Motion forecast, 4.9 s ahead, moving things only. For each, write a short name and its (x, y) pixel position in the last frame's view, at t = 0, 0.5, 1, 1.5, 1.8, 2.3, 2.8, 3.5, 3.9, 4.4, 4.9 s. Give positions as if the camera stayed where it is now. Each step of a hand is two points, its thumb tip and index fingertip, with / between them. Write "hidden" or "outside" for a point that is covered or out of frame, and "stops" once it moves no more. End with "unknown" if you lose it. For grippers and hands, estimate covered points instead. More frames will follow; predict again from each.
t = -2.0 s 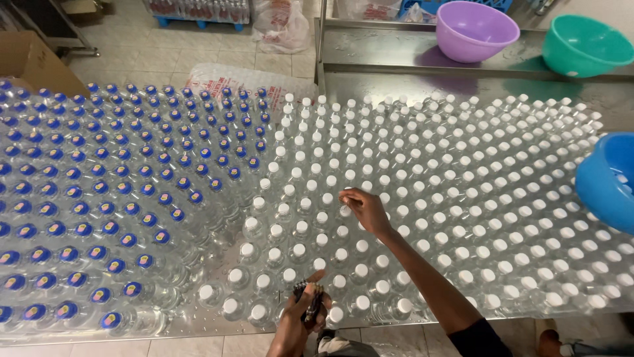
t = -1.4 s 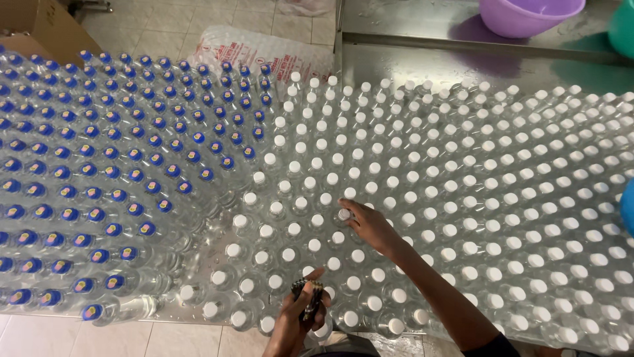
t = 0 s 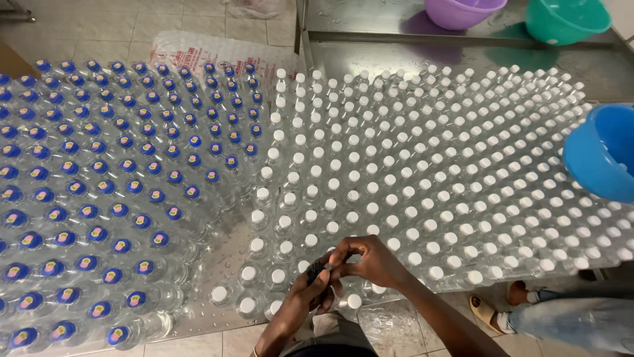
bundle of dark printed cap seals: (318, 277) (301, 262) (302, 256) (307, 245) (313, 239) (299, 239) (292, 244) (296, 240) (302, 236) (305, 230) (289, 235)
clear plastic cap seal: (329, 266) (334, 174) (335, 180) hidden hidden hidden hidden hidden hidden hidden hidden
clear plastic cap seal: hidden hidden hidden hidden (320, 221) (316, 171) (316, 162) (316, 167) (316, 164) (316, 164) hidden
clear plastic cap seal: hidden hidden hidden hidden hidden hidden hidden hidden hidden (308, 208) (294, 150)
left hand: (326, 271)/(340, 258) (302, 250)/(312, 240) (302, 245)/(310, 234) (308, 233)/(306, 220) (318, 224)/(327, 210) (299, 227)/(306, 216) (292, 232)/(300, 223) (296, 227)/(303, 218) (301, 224)/(308, 214) (309, 219)/(323, 232) (287, 224)/(296, 212)
right hand: (331, 275)/(334, 263) (335, 173)/(331, 164) (334, 186)/(335, 178) (321, 235)/(315, 221) (322, 232)/(323, 223) (319, 177)/(315, 170) (318, 168)/(312, 162) (317, 179)/(307, 161) (315, 172)/(308, 164) (313, 225)/(308, 217) (300, 152)/(298, 151)

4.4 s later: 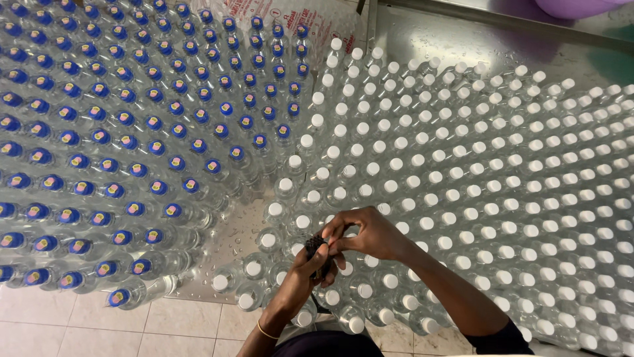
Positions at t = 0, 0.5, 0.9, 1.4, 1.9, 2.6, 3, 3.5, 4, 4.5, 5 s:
bundle of dark printed cap seals: (318, 254) (300, 252) (290, 256) (287, 253) (288, 250) (299, 247) (272, 257) (258, 267) (259, 265) (278, 249) (296, 253)
clear plastic cap seal: (326, 242) (327, 159) (330, 149) (330, 149) (332, 152) (327, 154) hidden hidden hidden hidden hidden
clear plastic cap seal: hidden hidden hidden hidden hidden (304, 234) (296, 139) (300, 141) stops
left hand: (325, 244)/(338, 261) (299, 243)/(313, 225) (290, 247)/(303, 230) (287, 244)/(300, 226) (287, 239)/(301, 223) (305, 238)/(321, 241) (271, 246)/(285, 226) (256, 256)/(271, 233) (257, 254)/(272, 232) (277, 239)/(291, 218) (303, 244)/(318, 246)
right hand: (328, 249)/(325, 238) (334, 158)/(332, 154) (334, 143)/(327, 140) (337, 143)/(328, 142) (335, 160)/(328, 147) (308, 238)/(304, 228) (302, 138)/(298, 127) (307, 138)/(302, 133) (309, 151)/(297, 133) (310, 153)/(296, 133) (306, 248)/(302, 233)

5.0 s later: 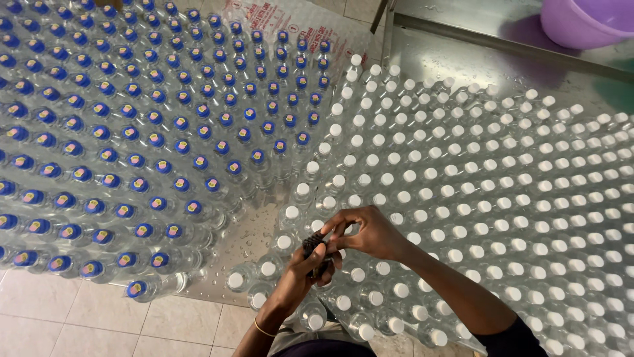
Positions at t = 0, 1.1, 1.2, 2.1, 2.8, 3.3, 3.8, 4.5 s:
bundle of dark printed cap seals: (316, 252) (299, 261) (299, 261) (292, 261) (290, 263) (304, 251) (311, 251) (267, 273)
clear plastic cap seal: (325, 239) (359, 135) (358, 136) (358, 140) (358, 141) (357, 140) hidden hidden
clear plastic cap seal: hidden hidden hidden hidden hidden hidden (319, 235) (335, 127)
left hand: (324, 244)/(337, 247) (302, 249)/(314, 232) (302, 249)/(314, 232) (295, 250)/(307, 232) (293, 251)/(304, 234) (306, 238)/(308, 219) (317, 241)/(332, 239) (269, 262)/(280, 242)
right hand: (326, 247)/(323, 233) (364, 131)/(358, 130) (363, 131)/(357, 129) (356, 145)/(359, 143) (355, 148)/(352, 135) (334, 188)/(333, 181) (323, 238)/(318, 230) (335, 127)/(334, 123)

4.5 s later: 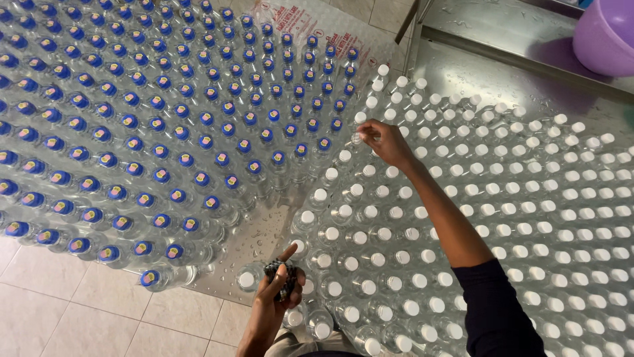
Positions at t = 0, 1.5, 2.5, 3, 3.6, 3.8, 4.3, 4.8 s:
bundle of dark printed cap seals: (280, 277) (330, 312) (329, 290) (344, 286) (361, 294) (366, 296) (335, 288) (317, 285)
clear plastic cap seal: hidden (350, 308) (411, 193) (412, 194) (428, 203) (428, 203) hidden hidden
clear plastic cap seal: hidden hidden hidden hidden hidden (380, 286) (402, 173) (397, 170)
left hand: (284, 266)/(295, 247) (341, 306)/(356, 306) (338, 277)/(350, 263) (354, 276)/(364, 259) (372, 285)/(384, 262) (378, 290)/(395, 274) (344, 276)/(354, 258) (322, 272)/(334, 254)
right hand: (359, 135)/(358, 131) (351, 312)/(351, 293) (402, 197)/(410, 178) (405, 198)/(407, 184) (371, 298)/(373, 290) (378, 294)/(379, 285) (408, 173)/(404, 164) (395, 172)/(398, 168)

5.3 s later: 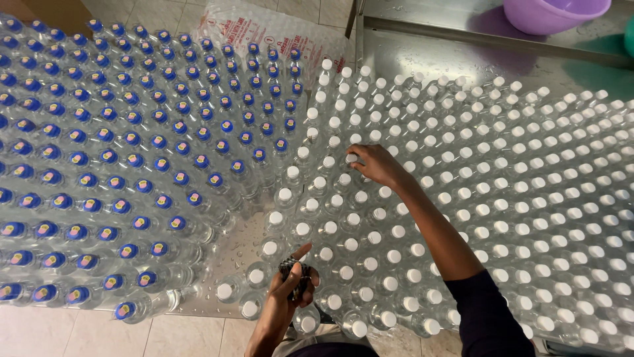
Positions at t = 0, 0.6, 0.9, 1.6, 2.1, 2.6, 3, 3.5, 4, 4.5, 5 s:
bundle of dark printed cap seals: (294, 277) (298, 278) (308, 267) (336, 265) (306, 264) (310, 263) (313, 261) (330, 259) (307, 263) stops
clear plastic cap seal: hidden hidden hidden (348, 250) (374, 143) (374, 154) hidden hidden hidden hidden hidden
clear plastic cap seal: hidden hidden hidden hidden hidden hidden hidden (341, 241) (359, 131) (359, 137) (358, 138)
left hand: (297, 263)/(309, 245) (302, 264)/(313, 248) (311, 255)/(316, 234) (342, 256)/(353, 244) (309, 251)/(321, 237) (314, 249)/(325, 235) (318, 247)/(322, 229) (336, 247)/(345, 228) (310, 248)/(319, 232) stops
right hand: (351, 165)/(347, 153) (371, 180)/(362, 168) (361, 199)/(357, 184) (355, 253)/(346, 234) (376, 141)/(370, 135) (371, 161)/(376, 154) (364, 172)/(369, 161) (346, 246)/(346, 233) (359, 128)/(355, 123) (356, 145)/(359, 131) (357, 147)/(355, 125)

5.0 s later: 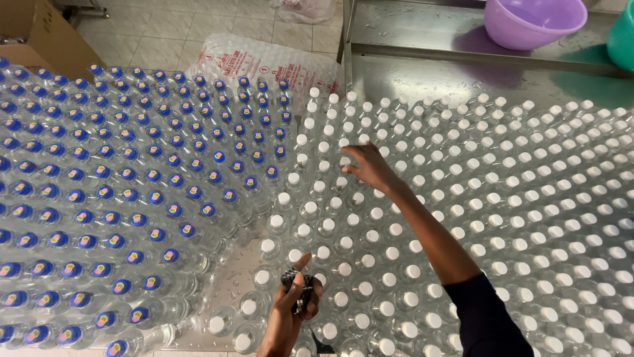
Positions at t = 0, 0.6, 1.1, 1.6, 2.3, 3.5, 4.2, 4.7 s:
bundle of dark printed cap seals: (297, 289) (330, 290) (318, 282) (308, 287) (316, 283) (356, 325) (304, 342) (327, 335)
clear plastic cap seal: hidden (336, 275) (360, 183) (366, 152) (369, 156) hidden hidden hidden
clear plastic cap seal: hidden hidden hidden hidden hidden (365, 316) (394, 179) (391, 172)
left hand: (298, 274)/(308, 255) (340, 280)/(351, 296) (321, 269)/(328, 252) (311, 272)/(318, 257) (320, 267)/(327, 253) (366, 318)/(377, 291) (307, 329)/(317, 305) (332, 315)/(335, 293)
right hand: (344, 171)/(341, 150) (339, 286)/(335, 276) (365, 186)/(357, 176) (370, 147)/(364, 143) (366, 157)/(366, 153) (364, 323)/(372, 319) (397, 181)/(392, 173) (391, 173)/(387, 166)

